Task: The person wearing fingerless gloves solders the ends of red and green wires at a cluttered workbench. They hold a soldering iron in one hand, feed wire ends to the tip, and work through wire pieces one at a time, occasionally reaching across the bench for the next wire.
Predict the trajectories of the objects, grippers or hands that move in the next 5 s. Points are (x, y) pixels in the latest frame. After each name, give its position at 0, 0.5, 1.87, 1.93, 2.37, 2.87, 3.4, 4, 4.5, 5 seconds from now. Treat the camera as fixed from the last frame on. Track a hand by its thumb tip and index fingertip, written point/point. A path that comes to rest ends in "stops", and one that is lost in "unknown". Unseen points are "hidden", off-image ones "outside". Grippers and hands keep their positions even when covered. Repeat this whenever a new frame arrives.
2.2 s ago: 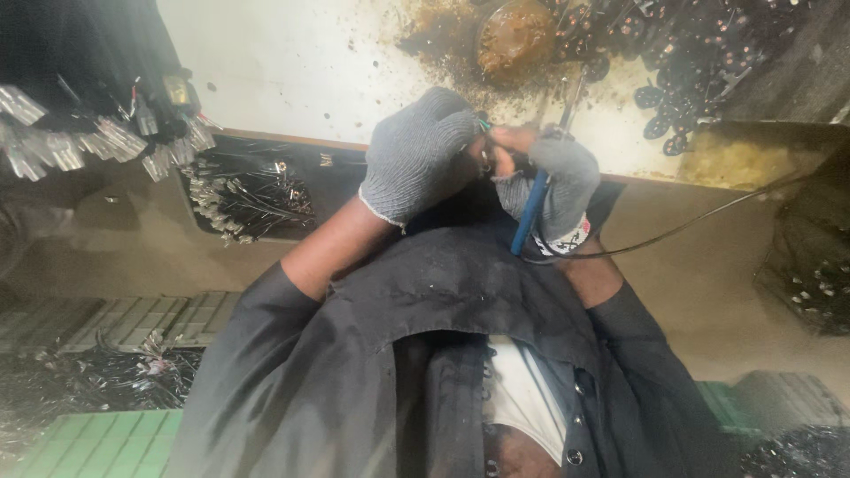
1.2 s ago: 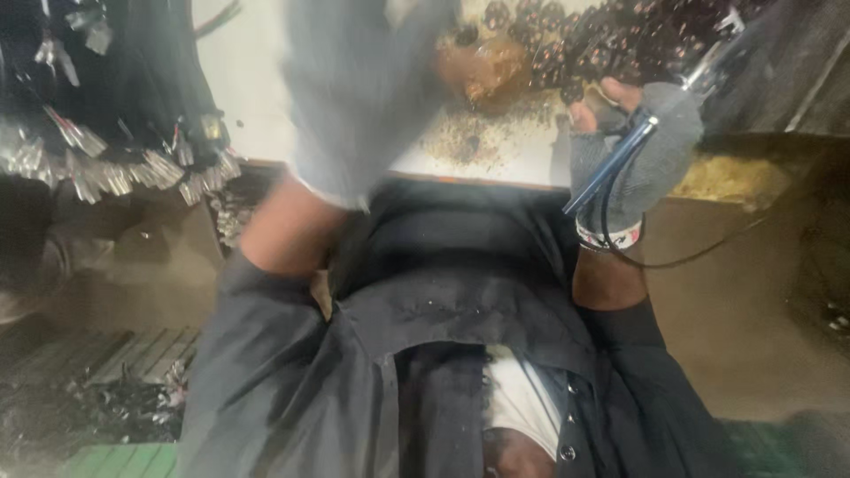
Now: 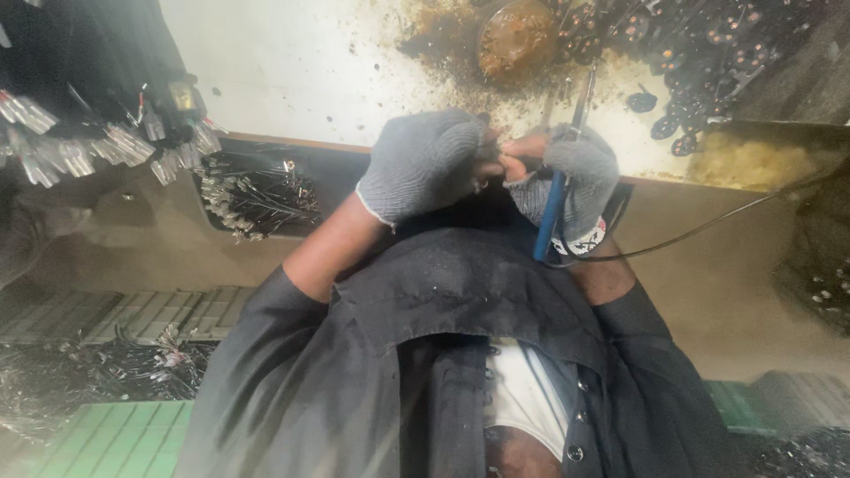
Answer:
blue-handled soldering iron: (560, 183) (569, 177) (531, 130) (528, 133) (549, 138) (542, 141) (530, 154) (514, 152) (525, 151) (549, 149)
red paisley bandana: hidden hidden hidden outside outside (829, 429) (642, 381) hidden hidden hidden
small round black circuit board: hidden hidden (494, 98) (496, 98) (504, 104) (502, 104) (501, 116) (492, 108) (500, 107) (510, 105)
right hand: (507, 155)/(510, 149) (503, 151)/(513, 140) (494, 103)/(519, 82) (495, 102)/(518, 82) (505, 109)/(518, 95) (502, 113)/(521, 97) (488, 126)/(514, 110) (482, 123)/(509, 105) (489, 121)/(510, 111) (502, 122)/(521, 108)

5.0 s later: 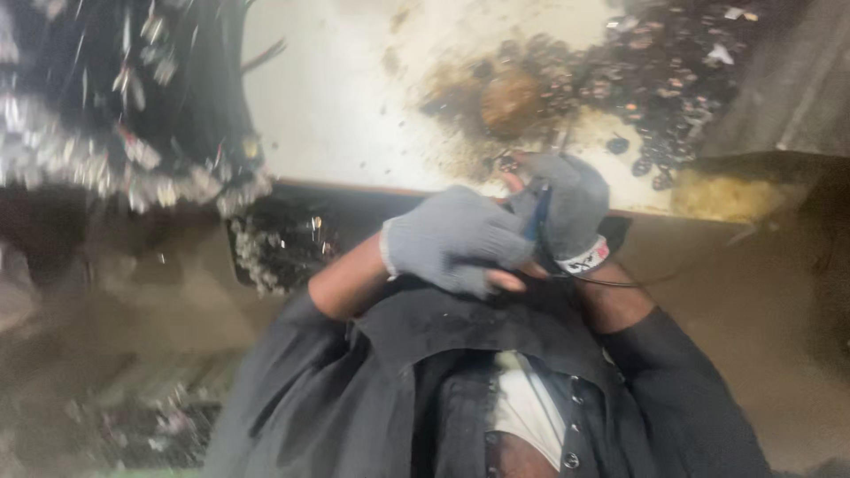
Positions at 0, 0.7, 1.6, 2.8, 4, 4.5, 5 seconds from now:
blue-handled soldering iron: (545, 197) (542, 205) (585, 216) (581, 228) (571, 203) (546, 210) (555, 205)
black cable with red and green wires: hidden hidden (501, 211) (485, 217) (447, 148) (456, 141) (479, 187)
small round black circuit board: (509, 162) (497, 173) (500, 176) (500, 176) (500, 176) (498, 179) (492, 174)
left hand: (515, 293)/(537, 273) (326, 72)/(310, 60) (455, 238)/(458, 226) (492, 224)/(484, 224) (467, 158)/(454, 152) (475, 143)/(455, 139) (489, 187)/(469, 185)
right hand: (504, 177)/(518, 164) (498, 187)/(513, 175) (495, 215)/(511, 190) (513, 222)/(524, 210) (524, 190)/(539, 185) (497, 189)/(534, 184) (491, 196)/(519, 176)

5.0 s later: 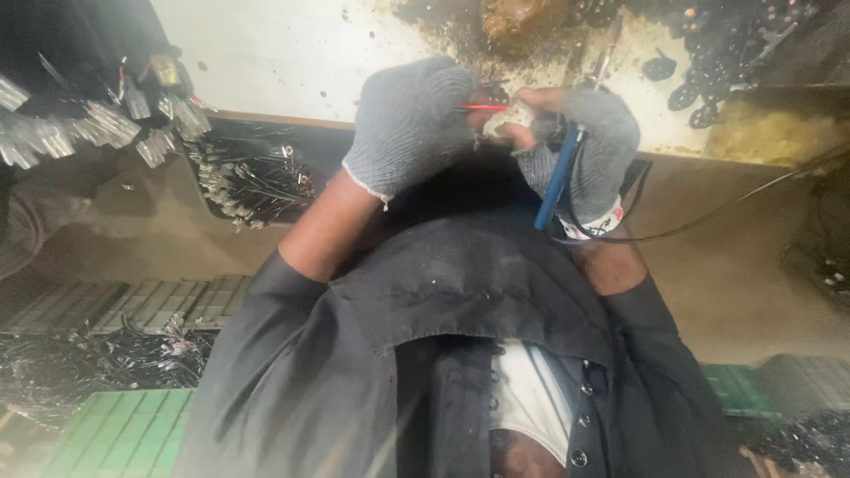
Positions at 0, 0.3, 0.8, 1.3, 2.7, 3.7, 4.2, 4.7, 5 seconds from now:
blue-handled soldering iron: (572, 135) (548, 135) (541, 130) (562, 171) (533, 195) (603, 133) (578, 126) (583, 135) (589, 129)
black cable with red and green wires: (478, 108) (478, 105) (481, 104) (481, 105) (488, 110) (488, 101) (495, 125) (499, 121) (494, 127)
left hand: (490, 108)/(465, 105) (479, 111)/(460, 104) (476, 109)/(470, 102) (477, 105)/(458, 102) (482, 113)/(476, 101) (487, 109)/(478, 90) (500, 136)/(491, 114) (496, 128)/(488, 119) (494, 134)/(487, 123)
right hand: (493, 122)/(530, 95) (472, 119)/(532, 90) (484, 105)/(511, 83) (519, 183)/(539, 133) (511, 160)/(515, 185) (539, 133)/(563, 112) (506, 132)/(522, 114) (507, 126)/(516, 122) (516, 129)/(524, 124)

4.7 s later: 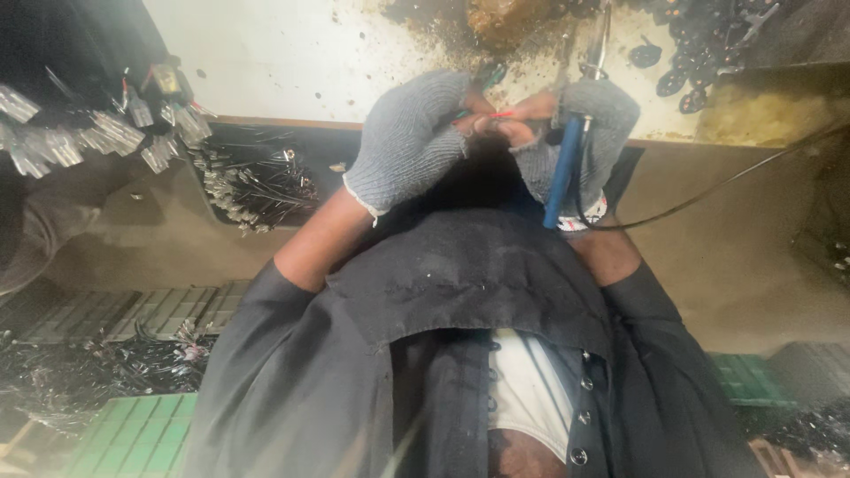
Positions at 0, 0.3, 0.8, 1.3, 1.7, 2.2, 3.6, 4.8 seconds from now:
blue-handled soldering iron: (575, 126) (580, 120) (592, 121) (578, 116) (573, 119) (568, 130) (541, 184) (540, 191)
black cable with red and green wires: (491, 116) (487, 122) (451, 73) (437, 7) (445, 45) (494, 116) (478, 102) (479, 99)
left hand: (489, 123)/(481, 114) (487, 128)/(480, 118) (457, 73)/(436, 82) (459, 6)/(443, 13) (446, 48)/(432, 53) (476, 167)/(463, 158) (481, 103)/(464, 111) (482, 106)/(464, 110)
right hand: (501, 120)/(509, 116) (509, 123)/(517, 117) (521, 109)/(529, 108) (518, 91)/(523, 92) (510, 98)/(529, 85) (495, 124)/(509, 99) (507, 174)/(514, 150) (514, 172)/(510, 165)

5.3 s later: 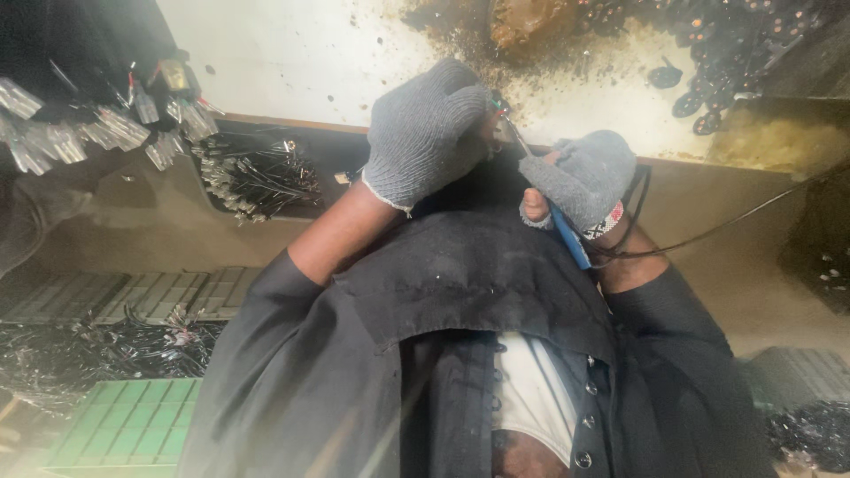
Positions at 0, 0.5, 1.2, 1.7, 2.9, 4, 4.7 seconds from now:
blue-handled soldering iron: (547, 199) (554, 192) (717, 113) (632, 154) (580, 132) (567, 189) (625, 133)
black cable with red and green wires: (494, 108) (494, 106) (491, 96) (495, 100) (503, 92) (503, 103) (438, 139)
small round black circuit board: hidden hidden (501, 96) (504, 100) (510, 89) (509, 99) (454, 113)
small round black circuit board: (664, 77) (664, 77) (664, 77) (558, 109) (537, 95) (530, 97) (530, 97)
left hand: (488, 107)/(479, 112) (488, 108)/(479, 111) (499, 102)/(479, 107) (498, 103)/(491, 99) (504, 96)/(491, 92) (501, 102)/(487, 106) (406, 165)/(408, 154)
right hand: (522, 182)/(522, 172) (523, 176)/(529, 163) (745, 97)/(751, 43) (566, 117)/(581, 113) (540, 93)/(553, 95) (535, 175)/(539, 157) (593, 127)/(594, 119)

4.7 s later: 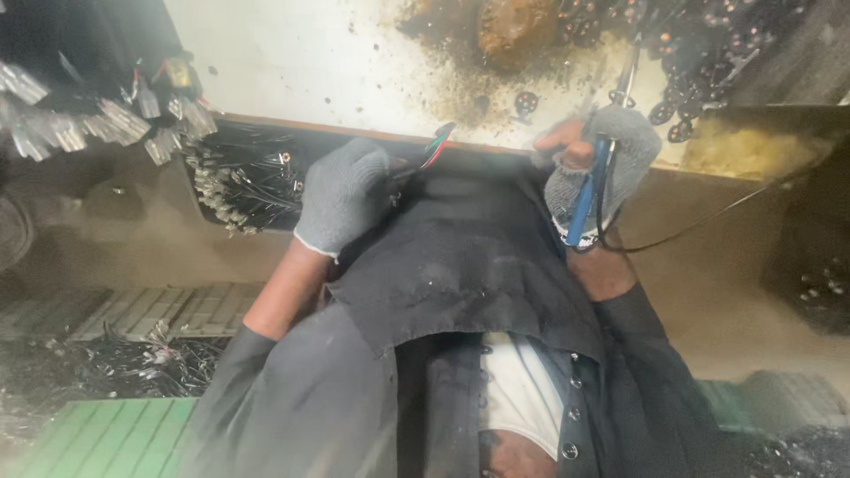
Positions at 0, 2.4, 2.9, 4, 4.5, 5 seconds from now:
blue-handled soldering iron: (604, 146) (557, 116) (634, 173) (616, 178) (598, 154) (589, 140)
black cable with red and green wires: hidden hidden (518, 170) (483, 163) (483, 133) (491, 155)
right hand: (574, 139)/(576, 134) (499, 97)/(527, 80) (527, 173)/(550, 149) (531, 171)/(532, 172) (513, 147)/(518, 150) (497, 141)/(505, 142)

